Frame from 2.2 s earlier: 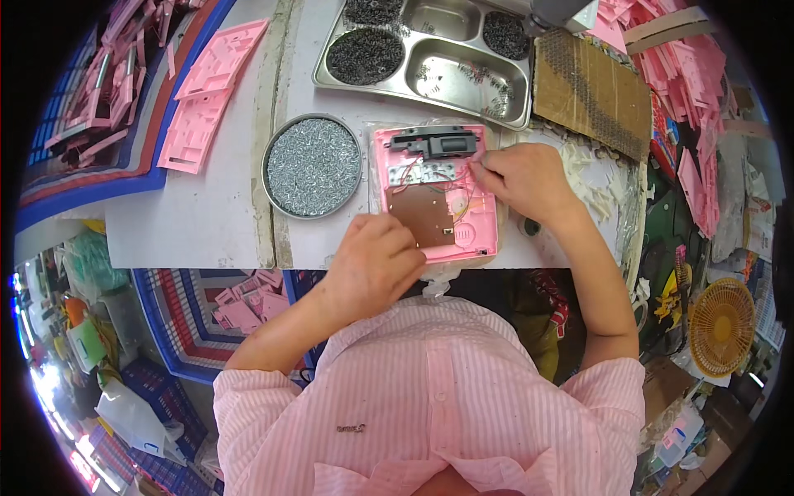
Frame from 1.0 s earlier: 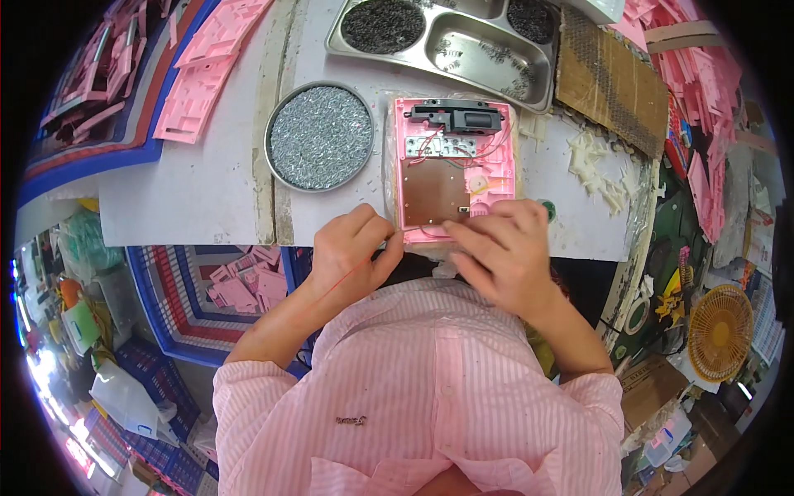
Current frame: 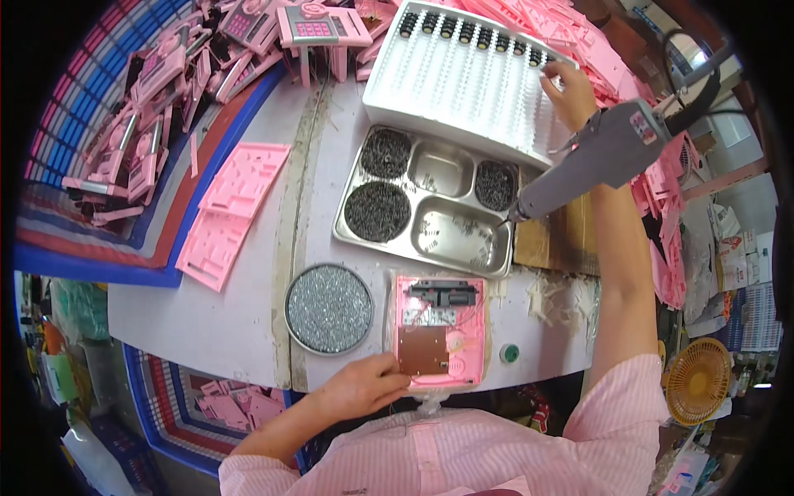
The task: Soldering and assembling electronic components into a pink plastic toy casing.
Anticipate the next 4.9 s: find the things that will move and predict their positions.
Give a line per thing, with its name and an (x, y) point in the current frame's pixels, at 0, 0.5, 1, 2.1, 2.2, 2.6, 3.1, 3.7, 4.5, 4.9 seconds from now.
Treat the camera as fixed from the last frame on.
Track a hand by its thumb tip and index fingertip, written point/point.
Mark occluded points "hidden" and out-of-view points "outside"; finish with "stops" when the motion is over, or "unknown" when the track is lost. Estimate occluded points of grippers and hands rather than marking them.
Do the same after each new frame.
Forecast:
white plastic latch: hidden hidden hidden hidden hidden hidden hidden (508, 288) (543, 301) (504, 342)
left hand: (405, 394)/(408, 383) (408, 395)/(414, 384) (397, 392)/(408, 379) (398, 390)/(407, 379) (398, 391)/(408, 379) (398, 391)/(407, 379) (399, 390)/(408, 379) (447, 287)/(448, 278) (470, 229)/(476, 217) (456, 332)/(471, 331)
right hand: (548, 83)/(549, 75) (621, 73)/(618, 63) (469, 365)/(473, 356) (458, 367)/(467, 365) (459, 367)/(468, 365) (463, 367)/(469, 362) (462, 368)/(468, 360) (515, 294)/(518, 280) (530, 308)/(536, 292) (500, 356)/(507, 334)

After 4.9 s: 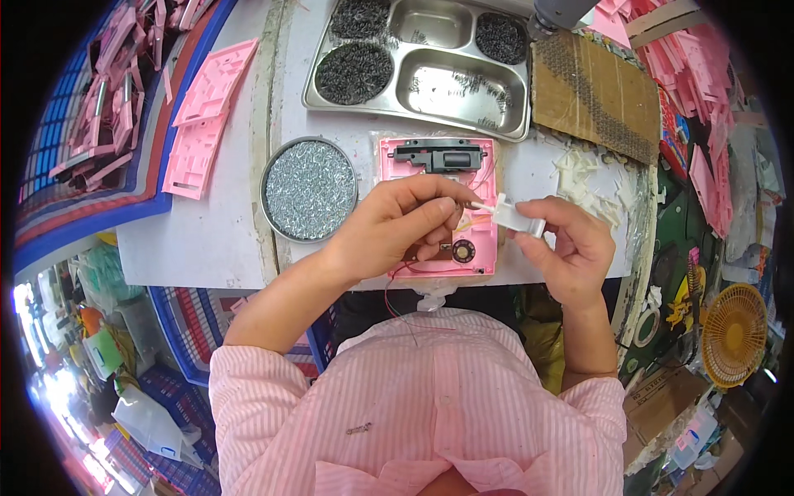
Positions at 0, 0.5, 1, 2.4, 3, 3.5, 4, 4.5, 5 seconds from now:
white plastic latch: (516, 218) (571, 197) (560, 208) (478, 223) stops
metal coil spring: (479, 206) (547, 184) (529, 199) (453, 222) stops
small silver motor: hidden hidden hidden hidden hidden hidden hidden (550, 187) (567, 228)
left hand: (451, 202)/(475, 203) (454, 221)/(454, 208) (454, 232)/(451, 226) (437, 278)/(447, 242) (437, 273)/(444, 245) (445, 283)/(465, 250) (441, 290)/(461, 252) (506, 199)/(505, 162) (553, 231)/(554, 218)
right hand: (514, 240)/(522, 208) (567, 214)/(557, 188) (564, 219)/(559, 193) (484, 268)/(491, 248) (462, 258)/(475, 243) (479, 268)/(482, 246) (571, 147)/(587, 153) (555, 205)/(568, 192) (555, 242)/(573, 226)

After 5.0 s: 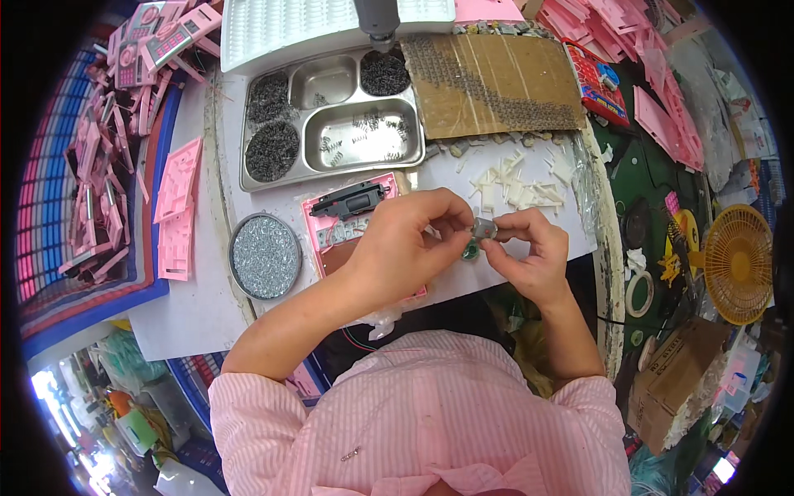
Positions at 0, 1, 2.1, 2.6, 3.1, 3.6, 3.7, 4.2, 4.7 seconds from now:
small silver motor: (484, 228) (501, 224) (424, 274) (419, 280) (414, 288) (403, 294) (403, 296) (433, 268) (465, 239)
left hand: (464, 237)/(463, 224) (443, 80)/(428, 78) (403, 297)/(391, 269) (403, 297)/(390, 272) (404, 304)/(386, 282) (387, 305)/(377, 298) (387, 305)/(374, 298) (370, 273)/(357, 258) (389, 222)/(381, 219)
right hand: (482, 245)/(495, 224) (502, 243)/(498, 209) (426, 293)/(418, 255) (425, 297)/(415, 259) (420, 296)/(410, 264) (405, 307)/(396, 277) (405, 311)/(396, 287) (439, 280)/(432, 260) (469, 250)/(465, 228)

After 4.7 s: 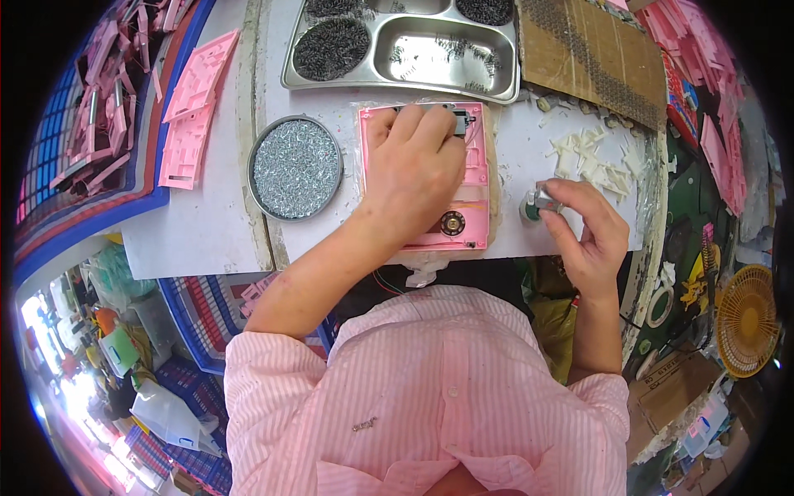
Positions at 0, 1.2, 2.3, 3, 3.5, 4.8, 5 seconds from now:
small silver motor: (546, 200) (521, 135) (521, 135) (521, 135) (521, 135) (487, 155) (474, 155)
thin red and white motor wires: (471, 139) (458, 147) hidden (469, 175) (417, 184) stops
left hand: (458, 158)/(450, 152) (440, 165)/(440, 156) (450, 166)/(450, 156) (445, 192)/(446, 183) (400, 200)/(401, 195) (425, 209)/(435, 189) (426, 215)/(430, 202)
right hand: (543, 213)/(550, 189) (501, 143)/(504, 120) (461, 140)/(465, 120) (462, 138)/(464, 113) (557, 162)/(556, 146) (488, 176)/(498, 151) (476, 171)/(483, 149)

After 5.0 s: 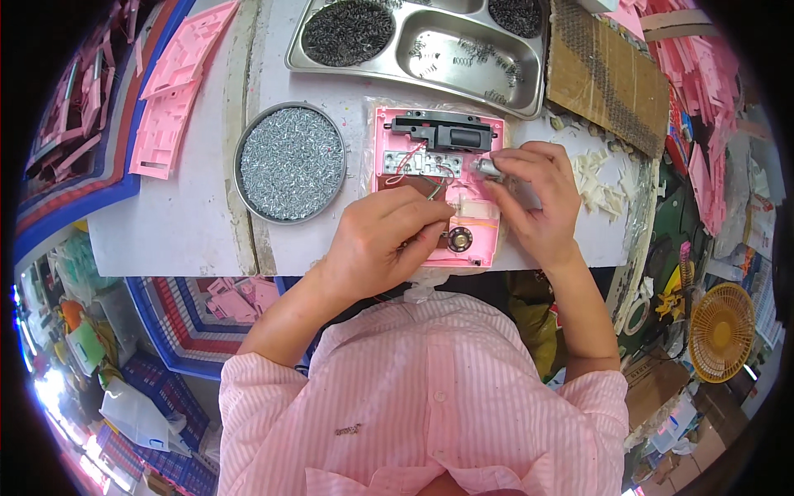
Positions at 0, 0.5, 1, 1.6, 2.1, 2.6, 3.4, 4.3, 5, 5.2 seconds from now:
thin red and white motor wires: (438, 190) (436, 188) (456, 169) (487, 174) (483, 188) (483, 213) hidden (486, 185) stops
left hand: (437, 226)/(445, 213) (435, 222)/(447, 211) (425, 149)/(455, 143) (443, 191)/(453, 165) (402, 180)/(397, 156) (465, 211)/(467, 209) (451, 201)/(453, 193) (468, 189)/(471, 175) stops
right hand: (488, 183)/(502, 162) (493, 188)/(496, 163) (476, 194)/(486, 172) (462, 189)/(470, 176) (469, 199)/(474, 188) (487, 221)/(497, 216) (677, 293)/(673, 290) (538, 259)/(556, 240) (530, 256)/(548, 239) (527, 254)/(546, 242)

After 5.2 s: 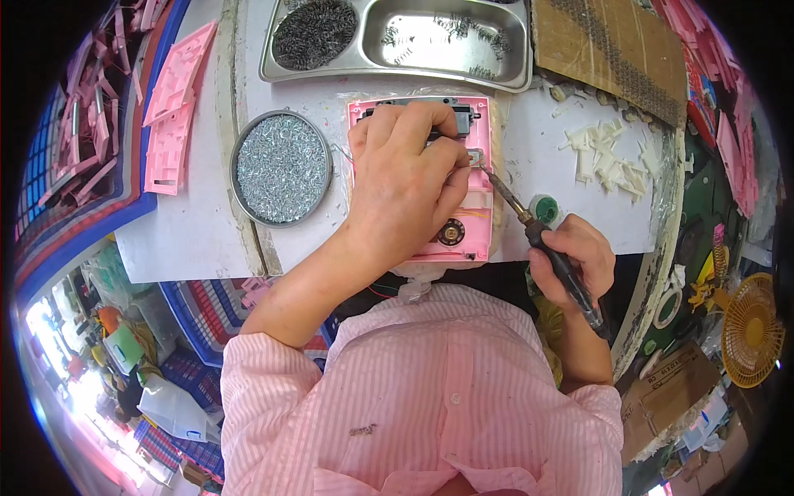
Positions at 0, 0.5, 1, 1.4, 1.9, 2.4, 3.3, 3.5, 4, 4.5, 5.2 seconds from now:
black soldering iron: (551, 252) (563, 251) (560, 242) (554, 240) (561, 241) (572, 241) (573, 241) (576, 240) (550, 186) (490, 134) (502, 157)
thin red and white motor wires: (475, 167) hidden hidden hidden hidden hidden hidden (444, 175) (445, 170) (438, 161) (442, 168)
left hand: (458, 174)/(458, 158) (458, 171)/(456, 161) (461, 169)/(458, 159) (462, 169)/(458, 161) (463, 168)/(459, 160) (463, 168)/(459, 160) (461, 168)/(458, 156) (443, 179)/(431, 149) (425, 164)/(422, 153) (433, 172)/(431, 165) (428, 165)/(422, 164)
right hand: (532, 245)/(549, 231) (545, 246)/(566, 229) (540, 234)/(562, 217) (533, 232)/(552, 216) (541, 234)/(561, 218) (553, 234)/(576, 218) (553, 234)/(575, 219) (557, 231)/(579, 216) (520, 201)/(541, 150) (445, 160)/(457, 81) (452, 178)/(482, 113)

